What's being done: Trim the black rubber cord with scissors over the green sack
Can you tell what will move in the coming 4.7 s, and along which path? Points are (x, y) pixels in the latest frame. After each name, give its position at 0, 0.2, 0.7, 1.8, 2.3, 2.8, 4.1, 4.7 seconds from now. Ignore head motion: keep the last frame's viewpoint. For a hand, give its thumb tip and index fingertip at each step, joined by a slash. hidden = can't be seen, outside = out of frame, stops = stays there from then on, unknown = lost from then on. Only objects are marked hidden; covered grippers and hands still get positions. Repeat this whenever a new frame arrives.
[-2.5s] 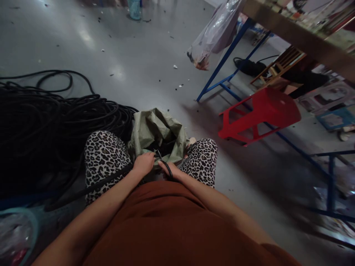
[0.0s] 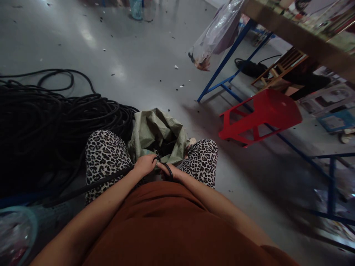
black-handled scissors: (164, 164) (164, 164) (163, 163) (163, 163) (162, 163) (163, 164) (163, 163) (169, 157)
left hand: (156, 160)/(156, 158) (156, 160)/(157, 158) (156, 158)/(157, 155) (151, 157)/(151, 153) (154, 159)/(154, 156) (155, 160)/(155, 157) (154, 158)/(154, 156) (158, 163)/(159, 161)
right hand: (157, 163)/(159, 173) (157, 163)/(160, 173) (158, 163)/(162, 173) (156, 164)/(159, 171) (156, 164)/(158, 172) (157, 163)/(159, 173) (157, 164)/(163, 173) (161, 156)/(162, 162)

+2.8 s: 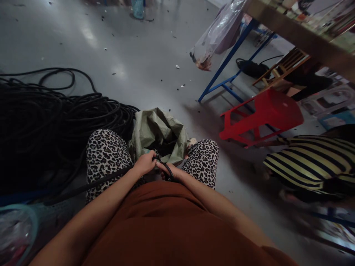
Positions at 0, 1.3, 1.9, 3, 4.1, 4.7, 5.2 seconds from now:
black-handled scissors: (163, 163) (163, 162) (169, 156) (175, 151) (167, 159) stops
left hand: (155, 160)/(156, 157) (154, 158)/(155, 155) (159, 162)/(159, 161) (154, 158)/(156, 154) (150, 155)/(152, 151) stops
right hand: (157, 163)/(159, 172) (157, 164)/(163, 172) (162, 155)/(162, 162) (169, 151)/(169, 156) (161, 159)/(163, 167) (161, 160)/(162, 167) unknown

